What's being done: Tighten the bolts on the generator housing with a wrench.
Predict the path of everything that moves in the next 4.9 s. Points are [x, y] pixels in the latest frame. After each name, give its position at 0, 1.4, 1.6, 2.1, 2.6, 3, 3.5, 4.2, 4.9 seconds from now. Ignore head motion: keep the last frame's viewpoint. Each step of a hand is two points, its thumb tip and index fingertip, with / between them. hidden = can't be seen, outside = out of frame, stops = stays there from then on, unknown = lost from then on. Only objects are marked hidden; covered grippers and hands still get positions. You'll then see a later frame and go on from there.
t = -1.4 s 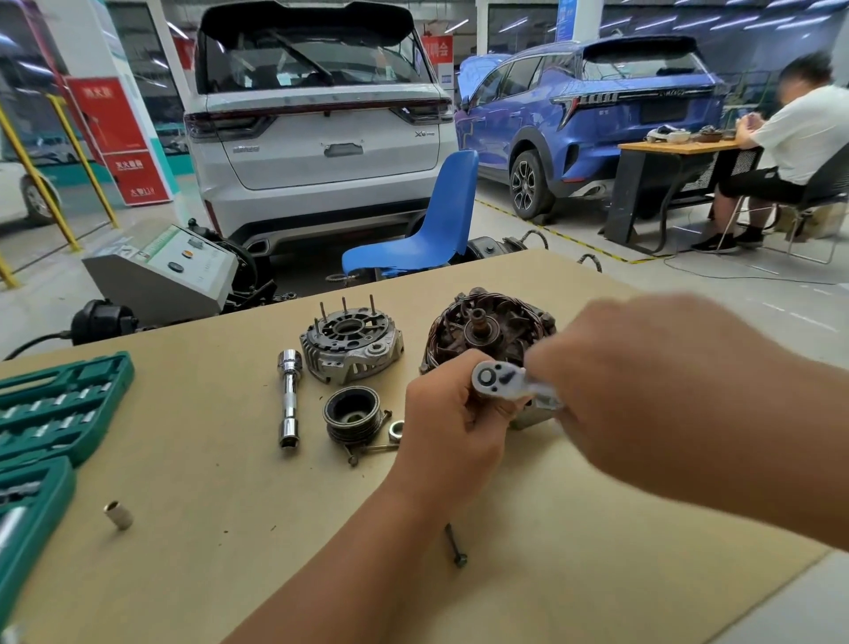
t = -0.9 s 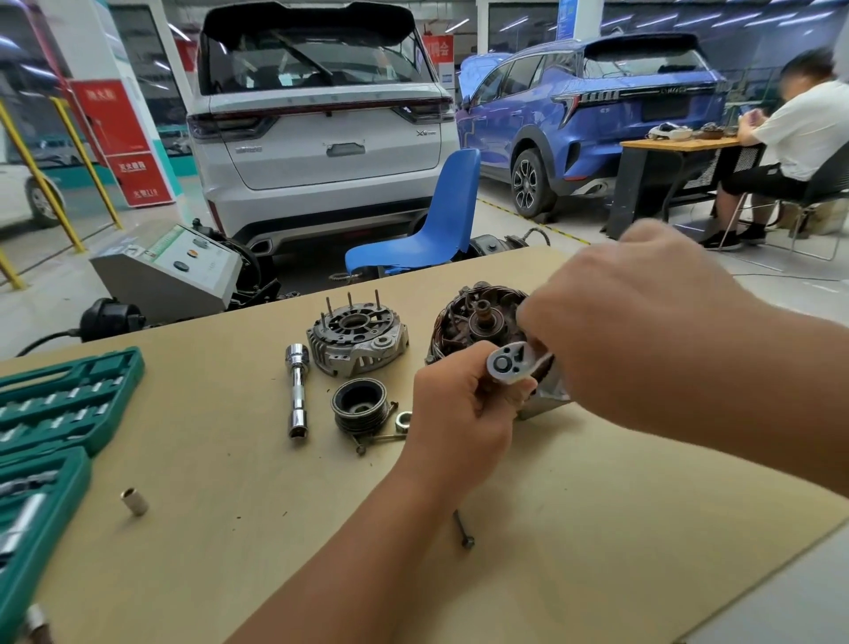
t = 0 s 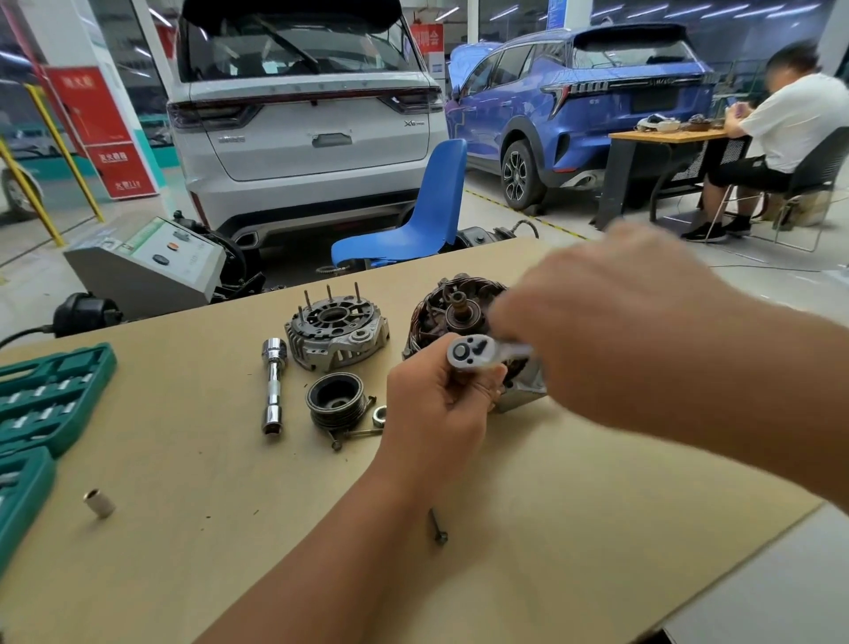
small ratchet wrench with green-black handle: [504, 352] [492, 358] [525, 319] [500, 380] [496, 352] [506, 381] [515, 326] [493, 353] [503, 367]
left hand: [494, 360]/[500, 369] [501, 364]/[499, 380] [502, 369]/[501, 372] [500, 364]/[504, 384] [494, 370]/[499, 379] [490, 371]/[491, 384] [499, 372]/[494, 373] [495, 372]/[500, 377] [493, 364]/[501, 364]
right hand: [542, 331]/[544, 342] [522, 358]/[546, 356] [556, 306]/[581, 307] [522, 353]/[538, 353] [537, 335]/[546, 342] [521, 371]/[537, 373] [546, 313]/[559, 317] [526, 352]/[539, 354] [511, 353]/[535, 352]

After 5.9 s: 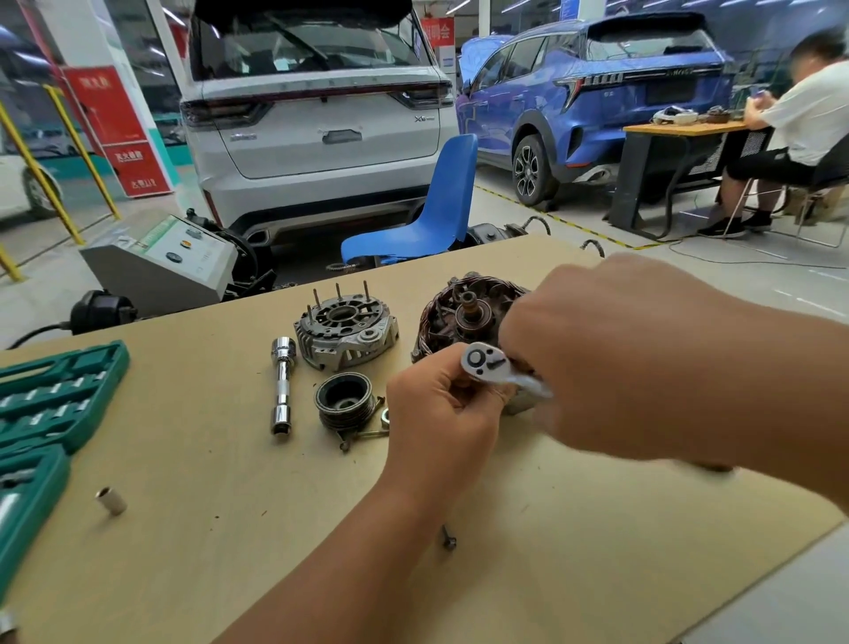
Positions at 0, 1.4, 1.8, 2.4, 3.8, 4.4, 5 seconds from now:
small ratchet wrench with green-black handle: [525, 381] [531, 323] [500, 356] [517, 336] [653, 419] [633, 432] [613, 444]
left hand: [505, 369]/[518, 377] [512, 370]/[518, 369] [505, 370]/[518, 377] [512, 368]/[519, 361] [504, 387]/[502, 377] [508, 391]/[503, 381] [506, 384]/[502, 380]
right hand: [525, 375]/[551, 364] [555, 306]/[574, 303] [516, 359]/[540, 351] [527, 330]/[549, 329] [615, 413]/[620, 397] [598, 422]/[600, 408] [587, 410]/[575, 410]

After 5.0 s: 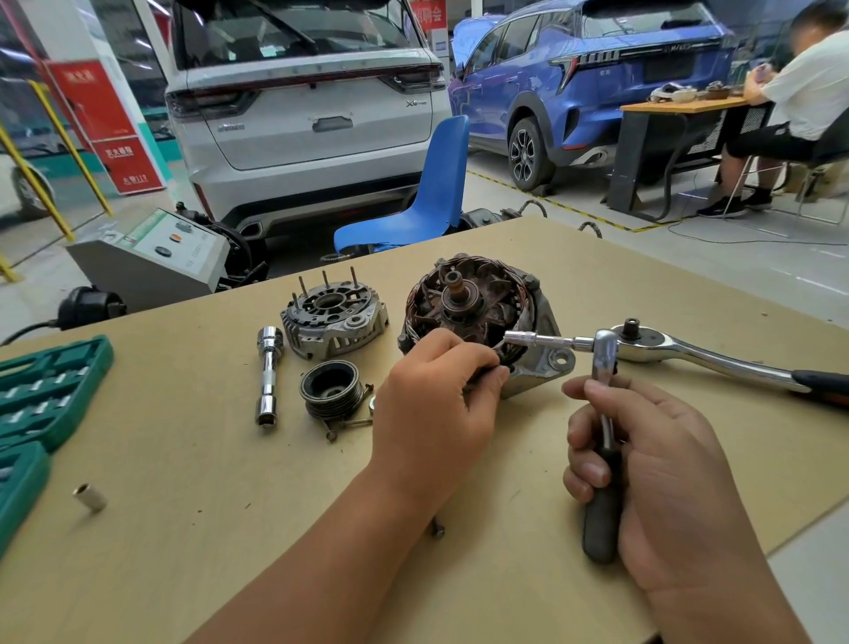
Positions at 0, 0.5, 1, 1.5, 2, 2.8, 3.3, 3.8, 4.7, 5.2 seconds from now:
small ratchet wrench with green-black handle: [605, 425] [594, 423] [566, 431] [518, 451] [498, 440] [528, 327] [468, 329] [511, 329] [511, 374] [503, 293]
left hand: [494, 367]/[491, 363] [489, 368]/[492, 364] [490, 366]/[482, 351] [495, 376]/[495, 361] [502, 357]/[501, 363] [497, 349]/[500, 356] [486, 345]/[487, 365] [495, 343]/[503, 353] [492, 345]/[500, 358] [499, 345]/[500, 352]
right hand: [578, 391]/[566, 391] [592, 376]/[556, 393] [541, 398]/[531, 410] [479, 427]/[482, 420] [440, 507]/[460, 327] [540, 318]/[532, 317] [496, 348]/[499, 347] [515, 317]/[524, 313] [500, 358]/[526, 346] [531, 281]/[535, 284]

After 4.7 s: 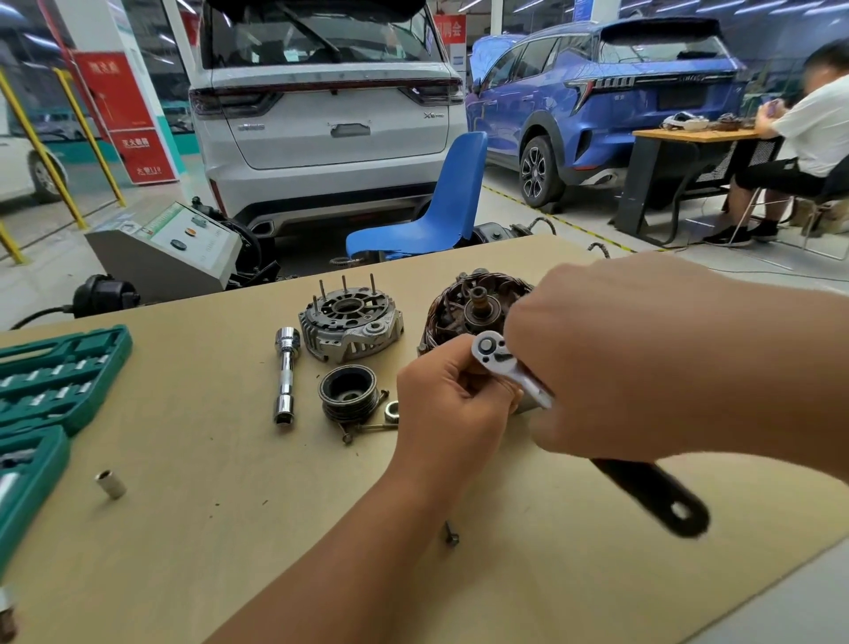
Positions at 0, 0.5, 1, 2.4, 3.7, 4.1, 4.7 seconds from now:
small ratchet wrench with green-black handle: [536, 390] [530, 311] [541, 372] [527, 322] [542, 322] [546, 332] [534, 353]
left hand: [515, 361]/[524, 374] [522, 361]/[523, 368] [516, 359]/[529, 368] [503, 355]/[504, 351] [525, 383]/[497, 387] [517, 366]/[507, 357] [518, 361]/[520, 356]
right hand: [528, 374]/[556, 365] [559, 303]/[563, 305] [533, 365]/[553, 355] [562, 312]/[553, 309] [537, 314]/[507, 307] [549, 310]/[516, 316] [521, 350]/[522, 342]

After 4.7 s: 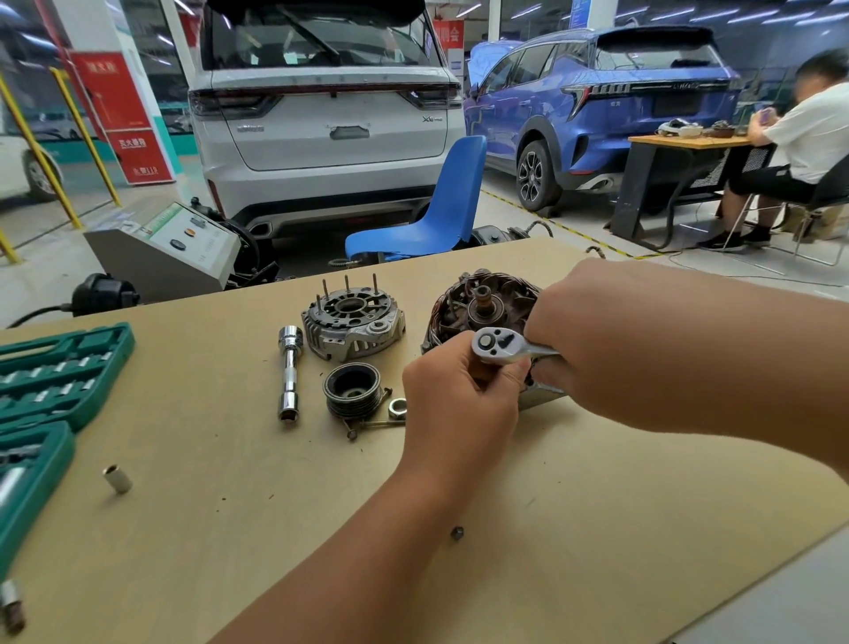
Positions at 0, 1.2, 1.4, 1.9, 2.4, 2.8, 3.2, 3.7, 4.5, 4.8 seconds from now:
small ratchet wrench with green-black handle: [537, 351] [532, 330] [540, 327] [509, 306] [594, 295] [591, 300] [579, 299] [573, 302] [579, 341] [583, 342]
left hand: [522, 358]/[524, 353] [514, 352]/[508, 345] [520, 367]/[512, 370] [520, 357]/[498, 380] [529, 374]/[519, 402] [529, 373]/[520, 402] [521, 374]/[517, 400] [528, 374]/[515, 397] [521, 373]/[518, 383] [524, 377]/[522, 388]
right hand: [524, 347]/[525, 339] [557, 330]/[549, 324] [566, 315]/[546, 321] [529, 263]/[492, 272] [580, 304]/[604, 314] [576, 310]/[594, 320] [581, 295]/[576, 306] [593, 293]/[580, 301] [557, 352]/[583, 354] [546, 338]/[598, 361]

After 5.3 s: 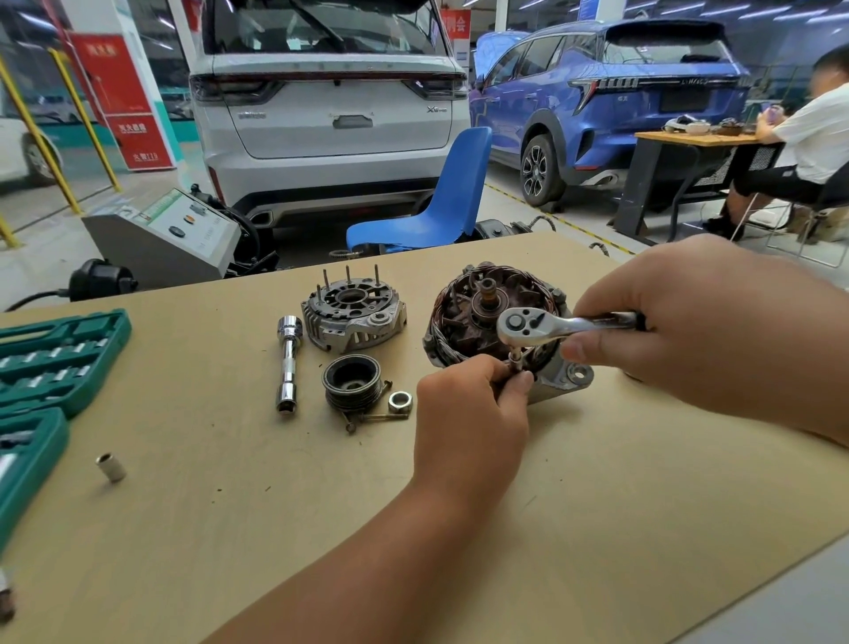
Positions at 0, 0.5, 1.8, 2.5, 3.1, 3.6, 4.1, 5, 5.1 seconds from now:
small ratchet wrench with green-black handle: [584, 324] [583, 331] [558, 348] [530, 331] [522, 324] [522, 316] [527, 321] [531, 361] [527, 315]
left hand: [525, 370]/[522, 385] [534, 373]/[523, 385] [530, 369]/[521, 388] [530, 368]/[516, 393] [530, 350]/[514, 368] [515, 362]/[516, 363] [510, 360]/[510, 354] [518, 366]/[525, 361] [517, 369]/[520, 363]
right hand: [555, 328]/[577, 343] [553, 336]/[587, 350] [567, 343]/[578, 350] [512, 331]/[563, 328] [546, 306]/[547, 304] [548, 288]/[574, 292] [547, 290]/[552, 296] [540, 312]/[538, 323] [567, 270]/[570, 290]

